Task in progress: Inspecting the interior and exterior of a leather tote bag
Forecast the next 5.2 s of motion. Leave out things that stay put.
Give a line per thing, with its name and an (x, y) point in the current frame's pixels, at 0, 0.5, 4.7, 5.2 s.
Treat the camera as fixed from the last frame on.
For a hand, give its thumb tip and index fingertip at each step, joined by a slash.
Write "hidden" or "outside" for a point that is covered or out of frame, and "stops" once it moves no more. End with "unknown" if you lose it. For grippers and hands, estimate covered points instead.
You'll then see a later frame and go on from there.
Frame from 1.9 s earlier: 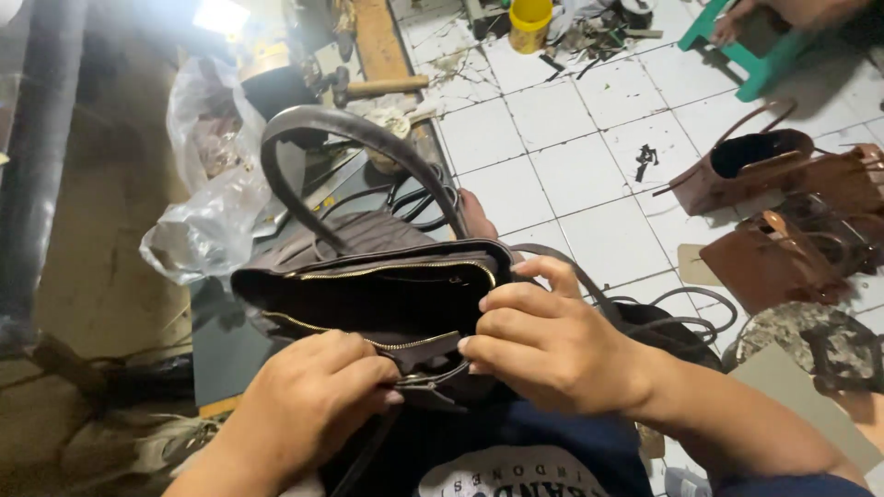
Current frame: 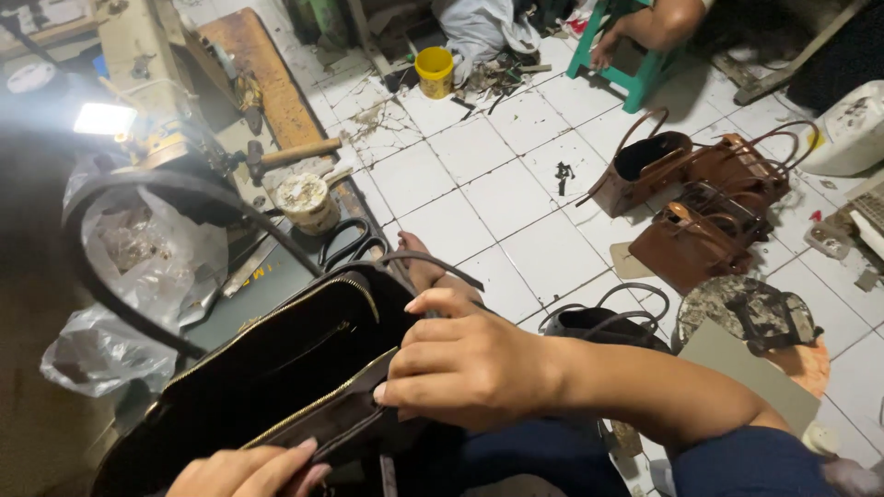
dark brown leather tote bag: (269, 380) (274, 394) (335, 382) (337, 394)
left hand: (317, 454)/(308, 441) (329, 436)/(320, 429) outside outside/(153, 420)
right hand: (395, 406)/(384, 396) (418, 386)/(406, 361) (426, 407)/(421, 372) (495, 454)/(476, 342)

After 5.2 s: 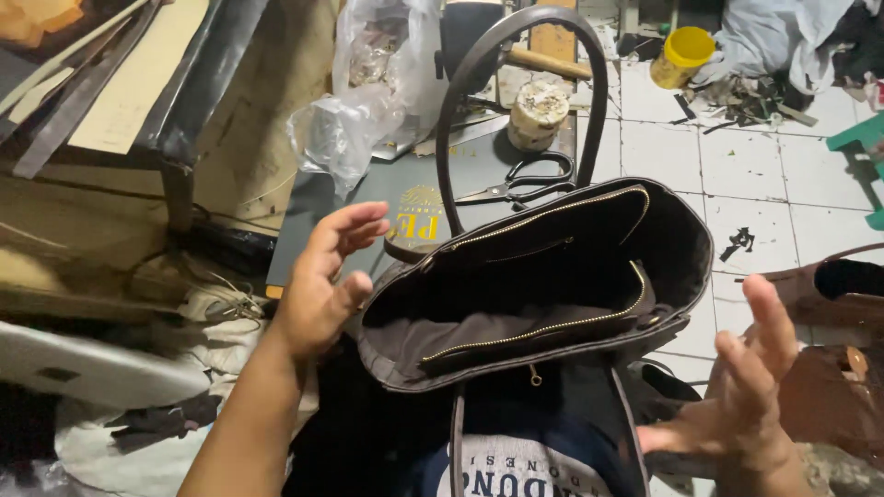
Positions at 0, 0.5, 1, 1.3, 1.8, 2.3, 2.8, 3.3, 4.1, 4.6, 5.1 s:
dark brown leather tote bag: (532, 293) (531, 297) (587, 269) (585, 279) (592, 273) (564, 272) (522, 287) (496, 335) (447, 223) (447, 206) (442, 209)
left hand: (363, 285)/(373, 210) (475, 226)/(487, 230) (559, 424)/(577, 338) (524, 354)/(555, 331) (542, 383)/(574, 352) (544, 400)/(572, 369) (438, 336)/(461, 308) (439, 257)/(419, 150) (457, 328)/(446, 186) (457, 332)/(448, 278) (512, 301)/(515, 292)
right hand: (632, 440)/(723, 341) (625, 356)/(639, 335) (638, 256)/(638, 263) (728, 240)/(693, 167) (661, 200)/(640, 186) (608, 165)/(608, 162) (571, 145)/(600, 150) (584, 358)/(584, 300) (505, 350)/(531, 295) (525, 325)/(551, 285) (534, 319)/(546, 285)

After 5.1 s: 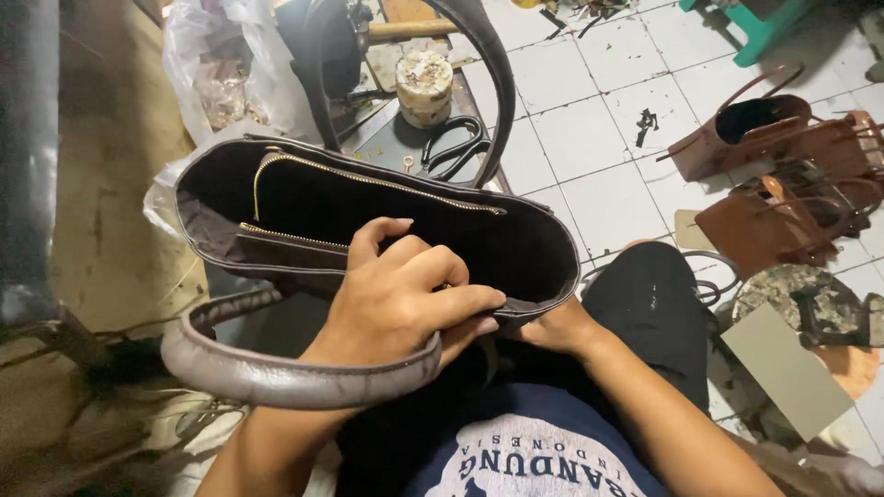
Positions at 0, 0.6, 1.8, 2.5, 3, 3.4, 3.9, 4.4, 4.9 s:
dark brown leather tote bag: (380, 235) (399, 251) (416, 246) (442, 264) stops
left hand: (495, 311)/(494, 298) (514, 308)/(509, 302) (449, 309)/(451, 274) (231, 411)/(227, 376) (250, 330)/(269, 314) (225, 351)/(224, 304) (247, 266)/(259, 250) (251, 263)/(256, 238) (242, 253)/(255, 244)
right hand: (515, 294)/(511, 257) (579, 330)/(572, 290) (513, 350)/(525, 281) (545, 305)/(551, 300) (549, 303)/(553, 294) stops

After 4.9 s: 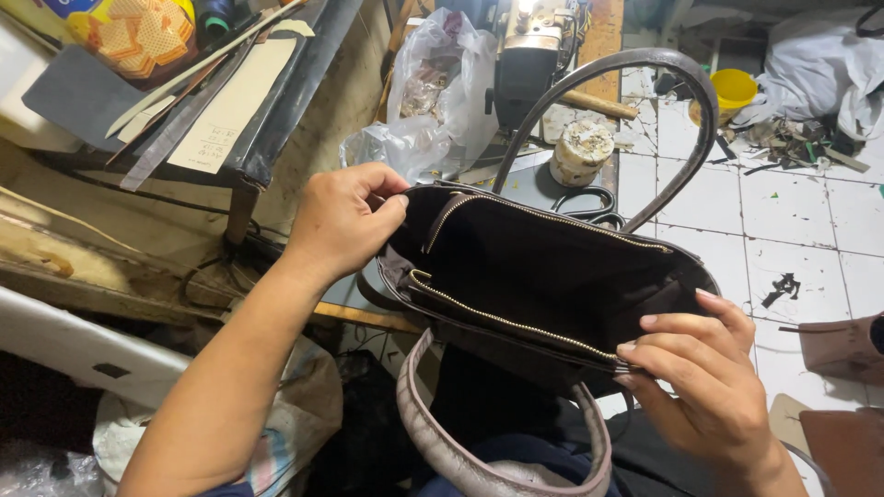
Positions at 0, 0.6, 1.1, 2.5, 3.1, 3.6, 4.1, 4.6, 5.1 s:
dark brown leather tote bag: (541, 287) (549, 289) (556, 291) (569, 294) (659, 348) (719, 406) outside outside outside
left hand: (398, 201)/(409, 200) (398, 200)/(408, 200) (397, 213)/(419, 193) (452, 205)/(446, 145) (543, 174)/(547, 161) (488, 427)/(538, 282) (637, 394)/(626, 350) (661, 469)/(704, 307) (586, 309)/(580, 280)
right hand: (623, 369)/(628, 360) (621, 369)/(625, 360) (621, 366)/(626, 357) (597, 402)/(635, 325) (593, 474)/(784, 379) (633, 366)/(724, 301) (688, 396)/(732, 334) unknown

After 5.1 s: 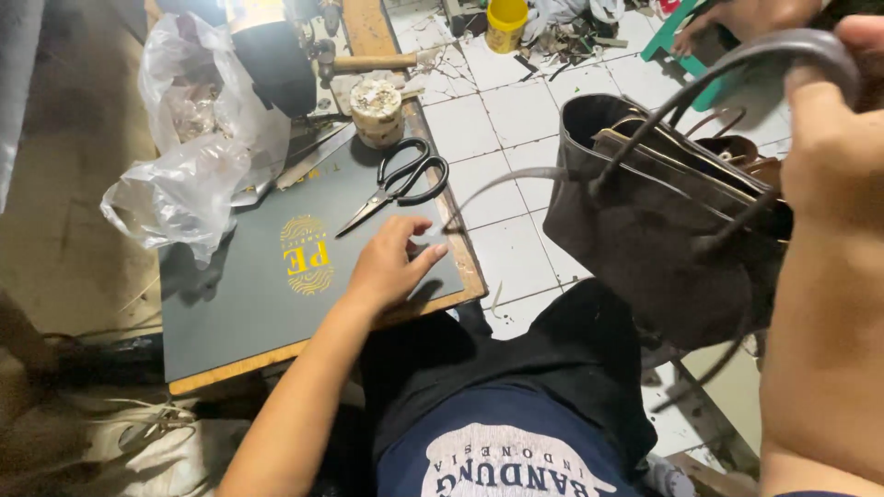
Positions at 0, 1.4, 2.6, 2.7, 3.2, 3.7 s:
dark brown leather tote bag: (663, 228) (475, 179) (476, 216) stops
left hand: (442, 252)/(428, 229) (451, 226)/(433, 227) (448, 233)/(427, 230) (448, 232)/(427, 233) (417, 241)/(426, 227) (438, 251)/(441, 238)
right hand: (779, 69)/(824, 24) (481, 194)/(491, 187) (490, 308)/(493, 301) (494, 309)/(496, 303) (504, 290)/(497, 286) (614, 318)/(611, 330)

